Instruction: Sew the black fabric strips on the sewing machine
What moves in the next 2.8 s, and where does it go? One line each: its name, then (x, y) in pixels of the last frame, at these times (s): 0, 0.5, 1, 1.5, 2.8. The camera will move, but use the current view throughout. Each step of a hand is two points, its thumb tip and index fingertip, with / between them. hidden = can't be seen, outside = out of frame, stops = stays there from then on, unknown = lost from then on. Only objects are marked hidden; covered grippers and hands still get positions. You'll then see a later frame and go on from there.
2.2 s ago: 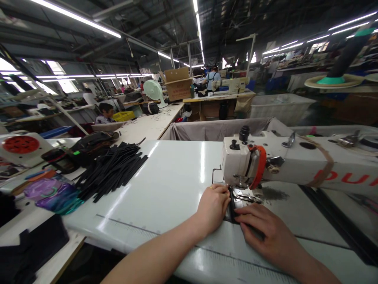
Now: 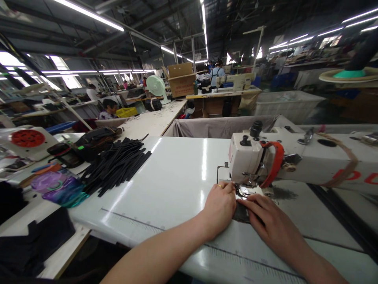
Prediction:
black fabric strip: (237, 189) (236, 187) (232, 174) (225, 175) (230, 183)
left hand: (238, 197)/(236, 197) (235, 196)/(236, 198) (217, 185)/(225, 172) (231, 189)/(234, 181) (232, 190)/(235, 185)
right hand: (250, 210)/(240, 202) (251, 209)/(248, 210) stops

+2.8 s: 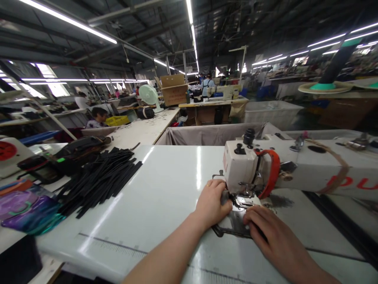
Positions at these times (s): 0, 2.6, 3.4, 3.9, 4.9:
black fabric strip: hidden (350, 232) (252, 261) (240, 255) (241, 244)
left hand: (229, 201)/(231, 194) (208, 185)/(209, 185) (240, 217)/(238, 217) (232, 209)/(232, 205) (234, 209)/(234, 217)

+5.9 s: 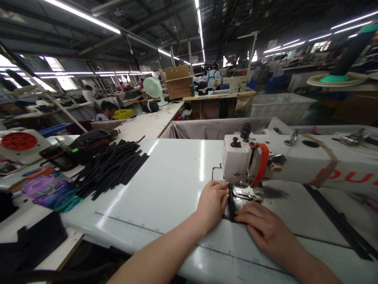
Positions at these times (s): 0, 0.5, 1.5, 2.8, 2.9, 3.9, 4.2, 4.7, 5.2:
black fabric strip: (231, 203) (231, 192) (231, 192) (234, 220) (234, 218) (232, 204) (232, 196) (231, 191) (231, 190)
left hand: (229, 194)/(233, 199) (230, 195)/(233, 201) (231, 192)/(233, 200) (230, 204)/(232, 204) (230, 205)/(232, 208) (230, 201)/(231, 201) (231, 202)/(231, 202) (230, 200)/(231, 202) (231, 199)/(231, 197)
right hand: (249, 219)/(236, 221) (247, 211)/(233, 203) (248, 211)/(232, 201) (242, 214)/(233, 209) (241, 214)/(233, 209) (242, 220)/(237, 222) (242, 214)/(234, 209) (241, 212)/(233, 203) (242, 211)/(232, 203)

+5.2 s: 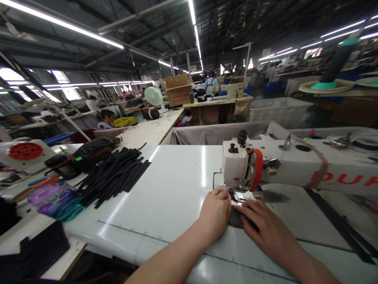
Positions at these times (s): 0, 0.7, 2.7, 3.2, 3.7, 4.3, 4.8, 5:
black fabric strip: (232, 195) (232, 195) (175, 171) stops
black fabric strip: hidden hidden hidden (240, 238) (240, 238) (235, 224) stops
left hand: (233, 204)/(233, 202) (233, 203)/(233, 202) (233, 203)/(227, 214) (241, 209)/(237, 209) (228, 205)/(224, 206) (232, 205)/(233, 209) (233, 203)/(234, 207) (233, 203)/(234, 206)

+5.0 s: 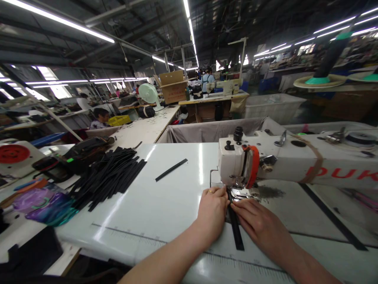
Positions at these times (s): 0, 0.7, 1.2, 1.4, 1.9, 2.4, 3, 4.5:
black fabric strip: (234, 221) (230, 198) (229, 192) (229, 192) (230, 192) (230, 192) (229, 192) (210, 184)
left hand: (230, 200)/(231, 203) (228, 199)/(231, 203) (229, 200)/(230, 204) (229, 200)/(230, 197) (229, 200)/(230, 203) (228, 201)/(230, 202) (229, 199)/(229, 203) (216, 188)/(218, 189)

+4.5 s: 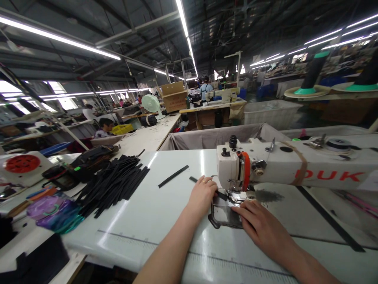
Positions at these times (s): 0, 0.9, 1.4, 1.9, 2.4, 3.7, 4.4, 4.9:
black fabric strip: (211, 189) (237, 243) (237, 241) (238, 236) (235, 226) (229, 198) (229, 197) (213, 184)
left hand: (217, 193)/(219, 195) (229, 207)/(228, 212) (229, 206)/(230, 214) unknown
right hand: (244, 216)/(234, 210) (249, 232)/(229, 221) (249, 228)/(229, 217) (247, 226)/(228, 215) (245, 222)/(229, 215) (246, 218)/(231, 209) (245, 220)/(229, 212) unknown

